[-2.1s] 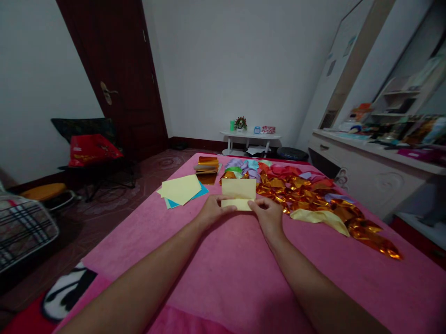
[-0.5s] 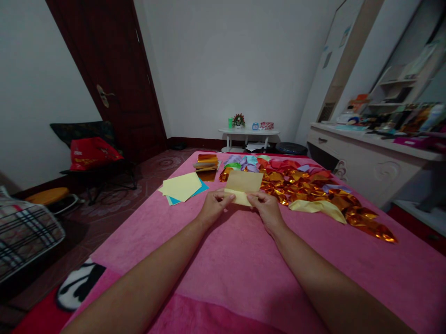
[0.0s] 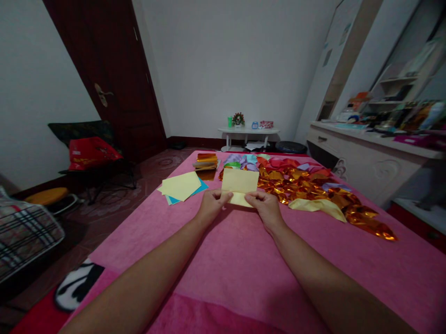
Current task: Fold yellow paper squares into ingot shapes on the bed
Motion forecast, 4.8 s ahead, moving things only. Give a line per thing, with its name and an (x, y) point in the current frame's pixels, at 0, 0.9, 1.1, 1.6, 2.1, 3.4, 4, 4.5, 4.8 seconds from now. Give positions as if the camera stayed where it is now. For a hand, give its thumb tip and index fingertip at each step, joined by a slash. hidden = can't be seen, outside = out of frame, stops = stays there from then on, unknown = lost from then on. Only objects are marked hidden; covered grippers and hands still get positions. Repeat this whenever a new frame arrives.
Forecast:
yellow paper square: (240, 186) (240, 187) (239, 186) (239, 188) (237, 199) (236, 195) (240, 192) (240, 186) (246, 183)
left hand: (233, 194)/(232, 203) (233, 194)/(230, 199) (233, 194)/(229, 197) (229, 194)/(225, 192) (226, 202)/(228, 202) (230, 205)/(229, 201) (232, 194)/(228, 198) (238, 193)/(234, 202) (241, 191)/(242, 193)
right hand: (246, 196)/(245, 196) (247, 194)/(251, 198) (247, 194)/(252, 198) (247, 194)/(253, 196) (248, 204)/(250, 203) (248, 204)/(249, 201) (245, 196)/(248, 188) (255, 188)/(250, 193) unknown

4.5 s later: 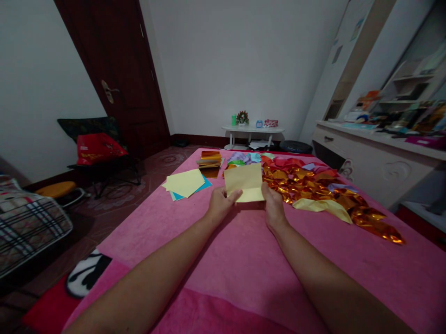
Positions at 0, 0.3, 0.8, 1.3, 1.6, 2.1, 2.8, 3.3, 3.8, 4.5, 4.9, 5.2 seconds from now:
yellow paper square: (245, 184) (250, 181) (235, 178) (255, 178) (244, 176) (243, 187) (239, 184) (237, 187) (241, 184) (241, 187) stops
left hand: (242, 191)/(238, 199) (246, 189)/(246, 191) (233, 186)/(232, 185) (226, 180)/(226, 189) (252, 192)/(251, 200) (230, 181)/(223, 194) (239, 189)/(237, 186) (223, 177)/(222, 187) (230, 184)/(226, 177) (230, 185)/(229, 181) (232, 186)/(231, 183) (232, 186)/(227, 178)

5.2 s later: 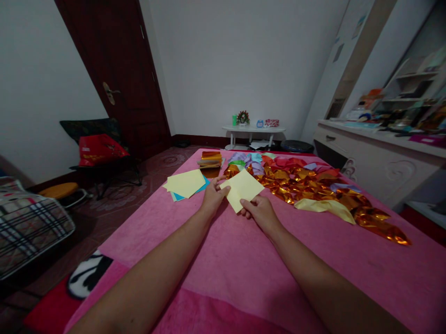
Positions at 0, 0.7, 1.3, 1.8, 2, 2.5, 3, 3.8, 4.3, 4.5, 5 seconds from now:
left hand: (233, 186)/(228, 178) (225, 179)/(225, 180) (240, 193)/(236, 197) (241, 194)/(235, 199) (241, 193)/(235, 200) (241, 195)/(237, 201) (241, 196)/(239, 202) stops

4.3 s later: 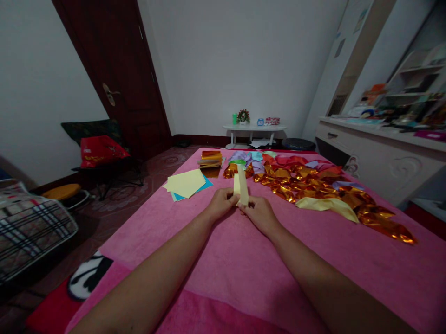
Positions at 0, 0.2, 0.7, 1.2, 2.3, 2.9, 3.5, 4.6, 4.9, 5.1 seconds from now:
yellow paper square: (241, 186) (242, 187) (241, 187) (241, 186) (247, 181) (238, 180) (233, 185) (247, 222) (252, 224) (251, 224)
left hand: (241, 197)/(241, 201) (240, 197)/(241, 201) (240, 197)/(242, 201) (240, 199)/(243, 201) (242, 196)/(240, 198) (246, 194)/(243, 191) (226, 179)/(223, 190) (252, 218)/(257, 206) (247, 220)/(251, 212) (244, 217)/(246, 217)
right hand: (240, 205)/(240, 209) (240, 205)/(240, 209) (241, 206)/(240, 209) (241, 206)/(240, 209) (244, 198)/(244, 207) (242, 194)/(247, 205) (243, 202)/(245, 209) (262, 230)/(255, 233) (272, 222)/(262, 222) (270, 224)/(263, 224)

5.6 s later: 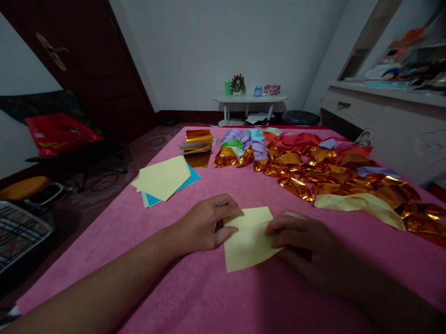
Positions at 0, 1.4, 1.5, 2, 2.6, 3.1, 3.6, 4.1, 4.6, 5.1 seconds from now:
yellow paper square: (249, 239) (264, 222) (267, 209) (258, 220) (254, 215) (251, 217) (249, 217) (249, 215) (249, 207) (248, 210)
left hand: (235, 231)/(247, 217) (239, 193)/(253, 209) (245, 195)/(257, 206) (246, 190)/(236, 173) (246, 209)/(243, 187) (249, 211)/(244, 190) (250, 216)/(246, 195) (248, 207)/(243, 195) (244, 202)/(242, 197) (244, 204)/(240, 189)
right hand: (281, 247)/(276, 253) (247, 230)/(251, 211) (251, 216)/(252, 205) (272, 194)/(269, 188) (267, 201)/(264, 190) (260, 206)/(258, 189) (257, 207)/(254, 190) (257, 206)/(254, 194) (262, 203)/(262, 199) (260, 206)/(262, 186)

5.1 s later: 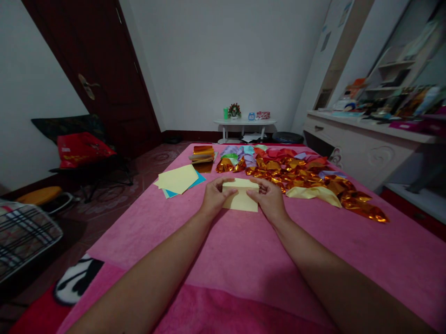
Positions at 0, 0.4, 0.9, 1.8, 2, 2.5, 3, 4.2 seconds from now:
left hand: (238, 190)/(235, 182) (237, 189)/(236, 188) (239, 191)/(238, 190) (242, 192)/(240, 192) (242, 193)/(242, 193) (242, 192)/(240, 194) (241, 191)/(239, 192) (244, 191)/(243, 193)
right hand: (247, 190)/(250, 180) (247, 191)/(248, 183) (248, 190)/(248, 188) (247, 192)/(249, 191) (245, 192)/(248, 191) (246, 192)/(249, 192) (246, 191)/(247, 192) (252, 188)/(255, 189)

